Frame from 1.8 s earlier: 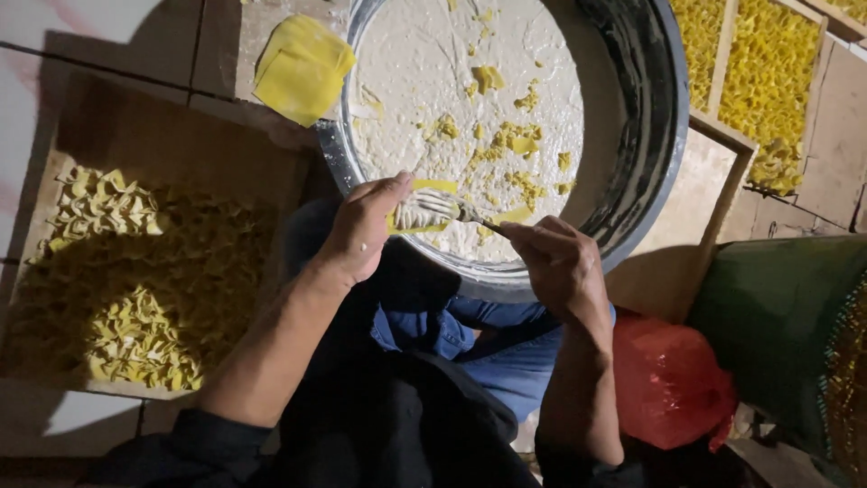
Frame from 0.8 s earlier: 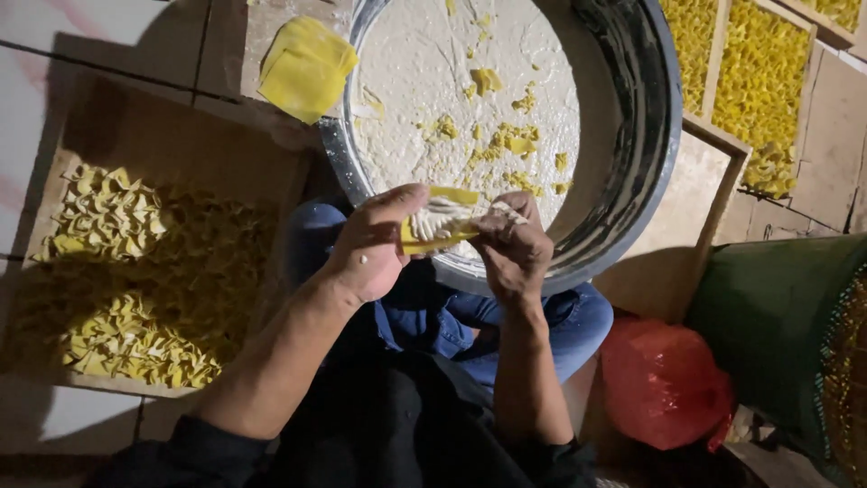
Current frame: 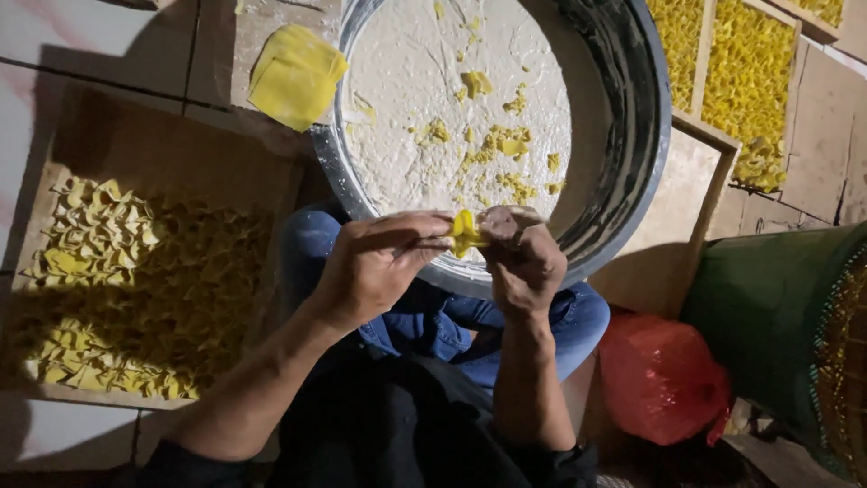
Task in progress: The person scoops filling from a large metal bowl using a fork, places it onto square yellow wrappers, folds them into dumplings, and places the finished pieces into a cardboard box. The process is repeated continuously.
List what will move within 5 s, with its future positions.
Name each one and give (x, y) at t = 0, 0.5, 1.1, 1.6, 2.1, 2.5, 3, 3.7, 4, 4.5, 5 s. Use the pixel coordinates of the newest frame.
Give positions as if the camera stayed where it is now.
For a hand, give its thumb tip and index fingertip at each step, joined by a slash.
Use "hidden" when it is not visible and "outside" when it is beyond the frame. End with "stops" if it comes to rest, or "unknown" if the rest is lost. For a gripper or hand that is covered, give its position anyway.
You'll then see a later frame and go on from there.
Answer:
metal fork: (526, 217) (503, 229) (438, 169) (399, 155) (402, 146) (408, 137) (433, 149) (464, 246) (452, 252) (431, 205) (446, 199)
yellow dumpling wrapper: (465, 233) (447, 245) (212, 182) (148, 184) hidden hidden hidden hidden hidden hidden hidden
yellow dumpling wrapper: (297, 77) (297, 77) (297, 77) (297, 77) (297, 77) (301, 65) (283, 92) (366, 169) (354, 174) (412, 182) (415, 187)
left hand: (452, 240)/(452, 229) (436, 247)/(438, 248) (209, 190)/(205, 184) (146, 188)/(144, 182) (162, 153)/(139, 133) (320, 112)/(310, 104) (240, 78)/(264, 79) (356, 154)/(362, 145) (338, 149)/(344, 148) (370, 158)/(400, 162) (391, 161)/(412, 175)
right hand: (471, 239)/(492, 252) (452, 252)/(484, 210) (424, 221)/(444, 192) (396, 205)/(403, 188) (391, 193)/(399, 174) (401, 193)/(405, 176) (446, 215)/(436, 188) (509, 257)/(480, 253) (480, 259)/(464, 254) (450, 246)/(450, 225) (481, 232)/(471, 218)

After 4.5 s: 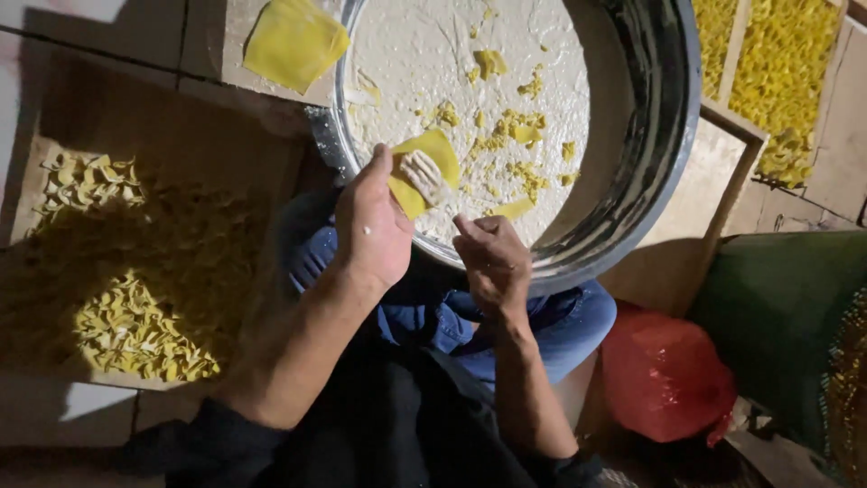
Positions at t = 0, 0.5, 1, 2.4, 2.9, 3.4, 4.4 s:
metal fork: (442, 197) (458, 192) (438, 214) (452, 217) (456, 223) (467, 207) (523, 201)
yellow dumpling wrapper: (423, 172) (426, 180) (422, 175) (416, 169) (407, 165) (405, 172) (444, 220)
left hand: (379, 146)/(411, 150) (401, 151)/(423, 167) (388, 142)/(422, 136) (382, 154)/(400, 167) (371, 139)/(403, 146) (373, 146)/(402, 144) (438, 196)/(449, 199)
right hand: (459, 241)/(461, 219) (493, 229)/(484, 214) (470, 249)/(460, 236) (490, 258)/(476, 240) (497, 263)/(486, 247) (510, 255)/(499, 241) (474, 233)/(503, 252)

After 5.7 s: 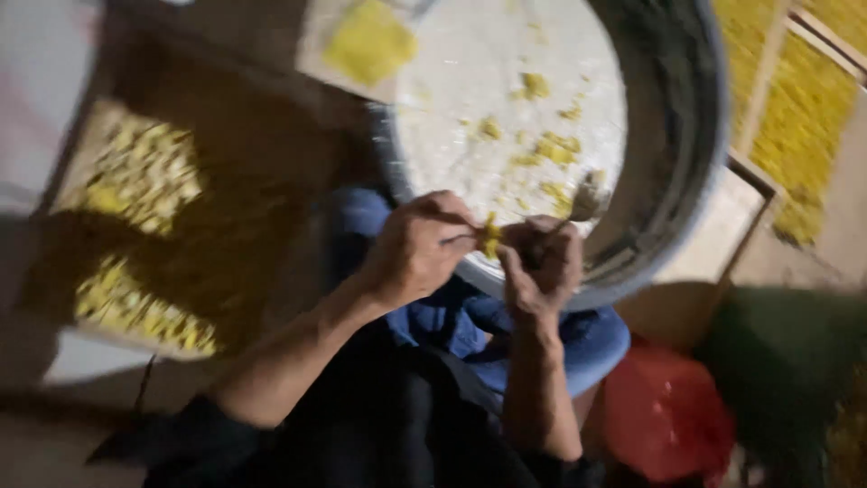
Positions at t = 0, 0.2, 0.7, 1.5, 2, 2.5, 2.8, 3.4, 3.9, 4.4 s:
metal fork: (580, 210) (521, 181) (427, 135) (452, 132) (461, 136) (506, 171) (482, 217) (486, 245) (498, 197) (501, 199)
yellow dumpling wrapper: (489, 236) (454, 241) (163, 95) hidden hidden hidden hidden hidden hidden hidden
yellow dumpling wrapper: (368, 42) (368, 42) (368, 42) (368, 42) (381, 40) (365, 93) (423, 148) (430, 160) (464, 174) (481, 175)
left hand: (485, 236)/(481, 240) (445, 231)/(459, 222) (166, 110)/(168, 105) (203, 90)/(194, 72) (364, 62)/(348, 86) (354, 78)/(359, 70) (413, 123)/(416, 120) (415, 135)/(429, 133) (443, 143)/(462, 152) (465, 149)/(477, 157)
right hand: (499, 243)/(534, 229) (468, 234)/(508, 201) (416, 189)/(417, 188) (428, 180)/(434, 167) (438, 185)/(439, 170) (519, 218)/(511, 201) (528, 249)/(508, 241) (523, 258)/(504, 261) (516, 253)/(521, 229) (526, 244)/(524, 228)

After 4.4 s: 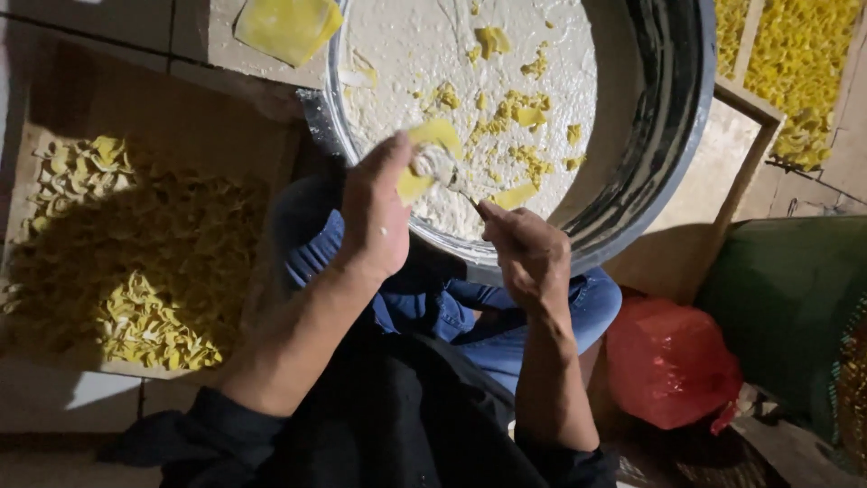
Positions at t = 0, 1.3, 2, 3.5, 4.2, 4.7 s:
metal fork: (454, 182) (451, 195) (457, 186) (468, 203) (524, 194) (565, 215)
yellow dumpling wrapper: (427, 159) (430, 152) (437, 165) (414, 169) (437, 219) (463, 232)
left hand: (399, 133)/(419, 139) (408, 136)/(426, 139) (403, 138)/(428, 140) (382, 142)/(411, 137) (432, 199)/(445, 187) (440, 236)/(445, 225)
right hand: (486, 227)/(483, 209) (494, 235)/(482, 222) (495, 230)/(485, 215) (508, 247)/(497, 233) (466, 222)/(479, 205) (481, 234)/(496, 217)

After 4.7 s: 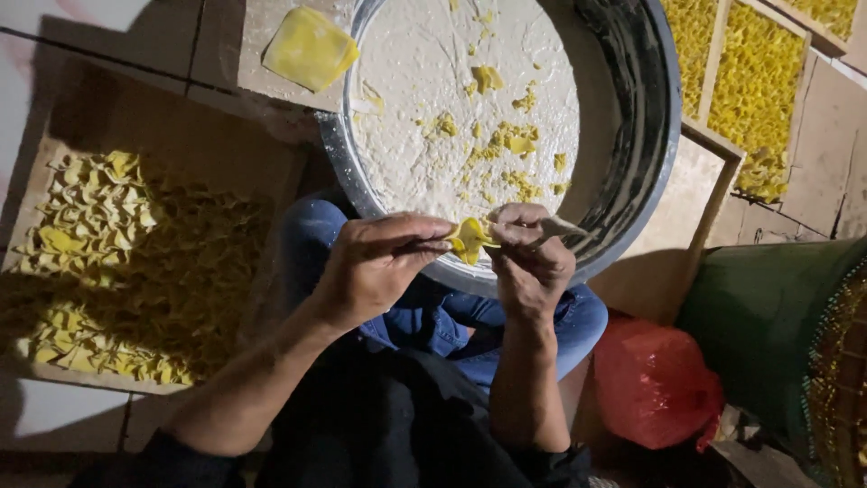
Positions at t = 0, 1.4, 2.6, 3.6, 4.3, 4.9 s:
metal fork: (558, 228) (379, 130) (414, 125) (445, 233) (447, 225) (438, 235)
yellow dumpling wrapper: (469, 240) (72, 129) hidden hidden hidden hidden
yellow dumpling wrapper: (310, 49) (310, 49) (320, 47) (392, 153) (384, 169) (387, 169)
left hand: (448, 244)/(453, 233) (62, 135)/(61, 133) (326, 88)/(317, 91) (368, 127)/(379, 131) (365, 140)/(372, 143) (369, 144)/(376, 147)
right hand: (483, 245)/(496, 229) (364, 184)/(362, 197) (398, 179)/(399, 161) (479, 241)/(459, 234) (480, 232)/(467, 234) (464, 233)/(455, 238)

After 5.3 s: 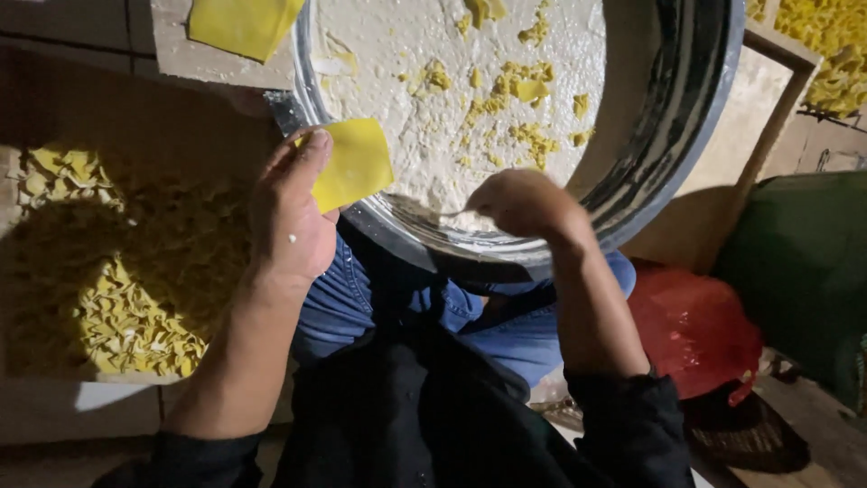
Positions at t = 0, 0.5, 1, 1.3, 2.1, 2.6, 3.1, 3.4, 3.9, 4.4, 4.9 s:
metal fork: (447, 214) (442, 219) (457, 226) (461, 211) (459, 227) (450, 180) (459, 185) (475, 192) (475, 192) (457, 213) (473, 208)
yellow dumpling wrapper: (351, 163) (350, 169) (354, 175) (352, 173) (335, 180) (407, 180) (411, 180) (426, 189) (437, 196) (436, 177) (443, 186)
left hand: (322, 133)/(338, 137) (317, 137)/(340, 139) (322, 146)/(338, 146) (325, 146)/(344, 148) (306, 149)/(323, 149) (367, 146)/(399, 142) (390, 149)/(412, 136) (386, 155)/(421, 149) (419, 159)/(443, 166) (405, 142)/(429, 154) (415, 151)/(438, 153)
right hand: (487, 207)/(479, 212) (474, 215)/(462, 218) (487, 217)/(482, 229) (495, 212)/(488, 219) (487, 240)/(474, 231) (477, 243)/(481, 219) (507, 234)/(498, 218) (510, 243)/(504, 226) (515, 234)/(504, 224) (494, 255)/(481, 234) (517, 254)/(503, 238)

